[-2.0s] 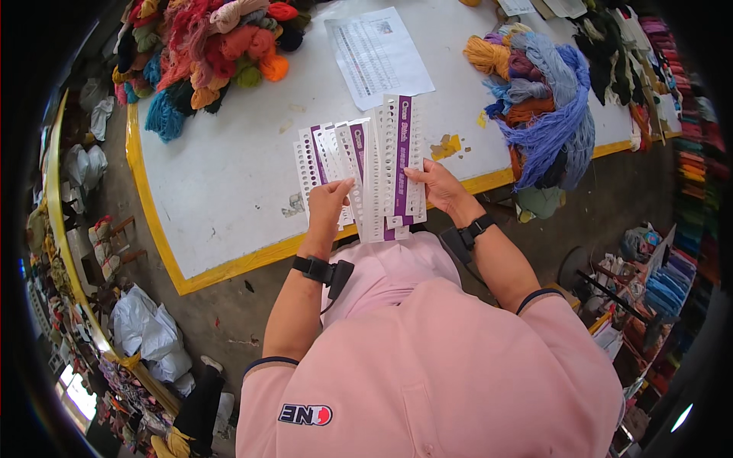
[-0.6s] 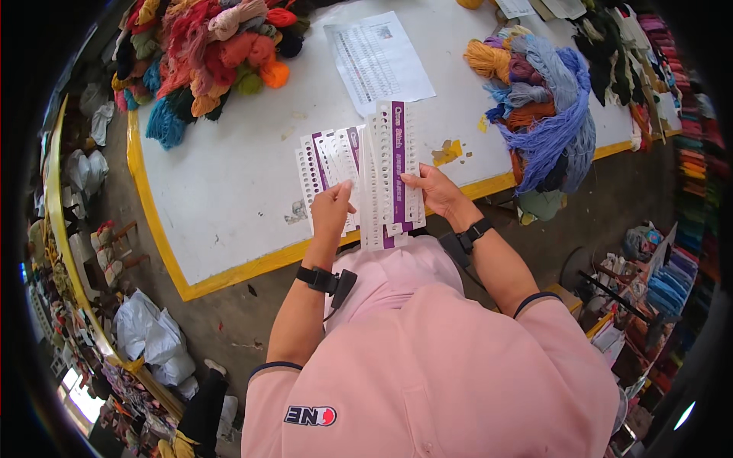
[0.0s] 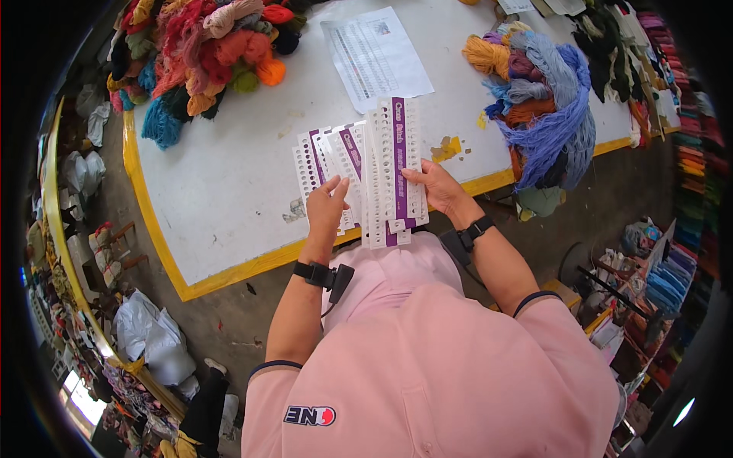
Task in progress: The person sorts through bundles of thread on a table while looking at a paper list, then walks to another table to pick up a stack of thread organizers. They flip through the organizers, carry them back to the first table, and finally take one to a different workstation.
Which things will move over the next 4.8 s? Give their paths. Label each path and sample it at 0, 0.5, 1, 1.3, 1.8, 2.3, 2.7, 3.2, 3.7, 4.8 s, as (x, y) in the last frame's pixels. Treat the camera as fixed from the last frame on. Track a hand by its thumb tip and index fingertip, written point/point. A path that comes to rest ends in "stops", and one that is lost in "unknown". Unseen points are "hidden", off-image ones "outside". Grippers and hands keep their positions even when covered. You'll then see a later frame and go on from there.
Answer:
stack of white and purple thread organizer cards: (394, 171) (391, 169) (390, 168) (401, 162) (414, 146) (423, 145) (407, 141) (399, 146) (402, 148) (418, 159)
left hand: (345, 179)/(348, 186) (352, 185)/(354, 191) (364, 187)/(366, 194) (356, 185)/(359, 188) (347, 168)/(349, 172) (362, 151)/(365, 151) (365, 153)/(363, 153) (379, 163)/(382, 170) (384, 164)/(385, 167) (395, 170)/(397, 174)
right hand: (405, 170)/(396, 165) (404, 169)/(396, 163) (400, 169)/(390, 165) (406, 177)/(400, 174) (419, 157)/(412, 148) (433, 155)/(426, 146) (422, 139)/(411, 131) (414, 142)/(402, 134) (417, 146)/(407, 138) (436, 153)/(430, 146)

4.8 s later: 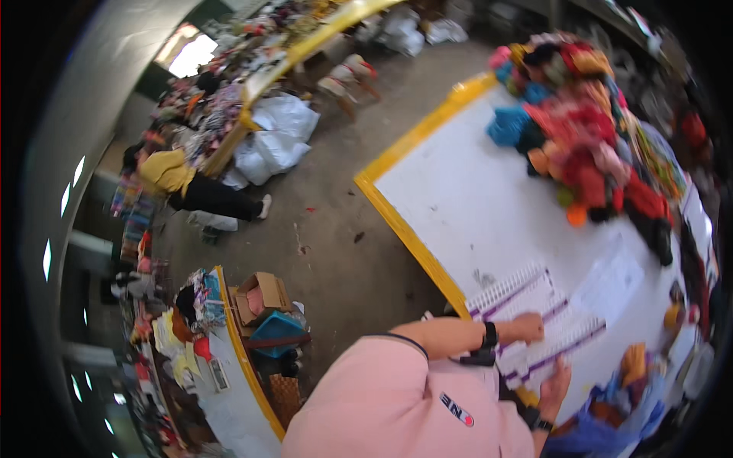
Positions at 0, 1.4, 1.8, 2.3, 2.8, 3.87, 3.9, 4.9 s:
stack of white and purple thread organizer cards: (552, 346) (553, 339) (551, 341) (554, 344) (553, 342) (553, 348) (554, 348) (521, 310)
left hand: (539, 334)/(535, 337) (536, 326)/(529, 331) (538, 323)/(530, 327) (534, 316)/(530, 319) (538, 329)/(531, 331) (532, 315)/(524, 317) (531, 312)/(523, 313) (471, 201)/(471, 201)
right hand: (561, 355)/(563, 348) (554, 350)/(553, 342) (553, 351)/(554, 343) (555, 354)/(557, 345) (555, 352)/(555, 344) (557, 355)/(558, 349) (558, 356)/(559, 351) (542, 323)/(554, 329)

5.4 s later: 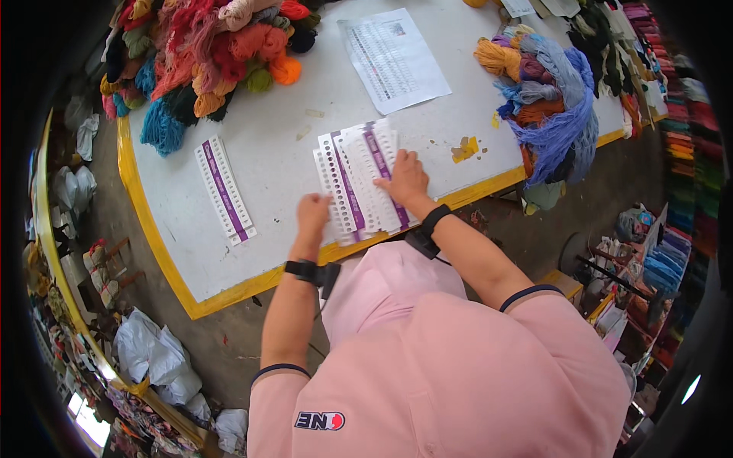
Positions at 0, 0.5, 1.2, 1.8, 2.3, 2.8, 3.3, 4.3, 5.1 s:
stack of white and purple thread organizer cards: (364, 181) (351, 193) (359, 184) (355, 196) (358, 202) (356, 201) (355, 208) (368, 206) (374, 198)
left hand: (318, 199)/(319, 205) (332, 204)/(330, 193) (317, 185)/(305, 158) (340, 210)/(347, 209) (341, 223)/(345, 223) (302, 216)/(302, 219) (330, 218)/(337, 218) (346, 219)/(349, 222) (327, 210)/(326, 211)
right hand: (373, 184)/(392, 159) (350, 193)/(357, 177) (373, 189)/(371, 183) (361, 193)/(352, 189) (367, 197)/(357, 193) (365, 199)/(359, 192) (364, 209)/(356, 200) (376, 207)/(367, 199) (383, 200)/(375, 193)

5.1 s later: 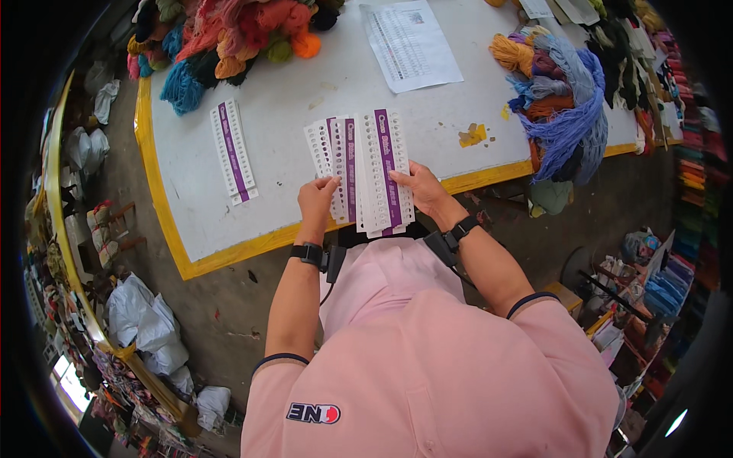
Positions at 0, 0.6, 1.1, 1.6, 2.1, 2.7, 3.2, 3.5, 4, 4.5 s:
stack of white and purple thread organizer cards: (384, 172) (382, 180) (402, 171) (398, 174) (396, 176) (404, 175) (397, 177) (400, 173) (403, 174) (396, 174)
left hand: (336, 177)/(335, 179) (360, 188)/(362, 196) (353, 178)/(355, 183) (348, 171)/(344, 172) (371, 185)/(371, 191) (354, 184)/(351, 180) (372, 186)/(373, 192) (368, 184)/(369, 189) (361, 181)/(361, 187) (365, 181)/(367, 189)
right hand: (392, 173)/(386, 167) (393, 179)/(386, 170) (408, 173)/(401, 165) stops

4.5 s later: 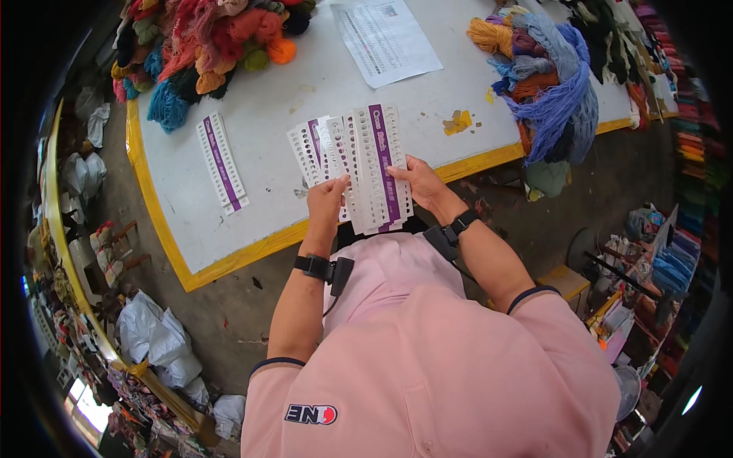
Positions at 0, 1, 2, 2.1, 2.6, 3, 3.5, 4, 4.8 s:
stack of white and purple thread organizer cards: (378, 167) (383, 162) (383, 165) (379, 166) (391, 164) (384, 166) (391, 165) (384, 163) (391, 159)
left hand: (347, 178)/(351, 186) (344, 173)/(346, 180) (338, 172)/(337, 176) (357, 176)/(357, 182) (342, 173)/(342, 177) (359, 178)/(360, 186) (345, 177)/(341, 180) (353, 180)/(356, 190) (338, 171)/(340, 176)

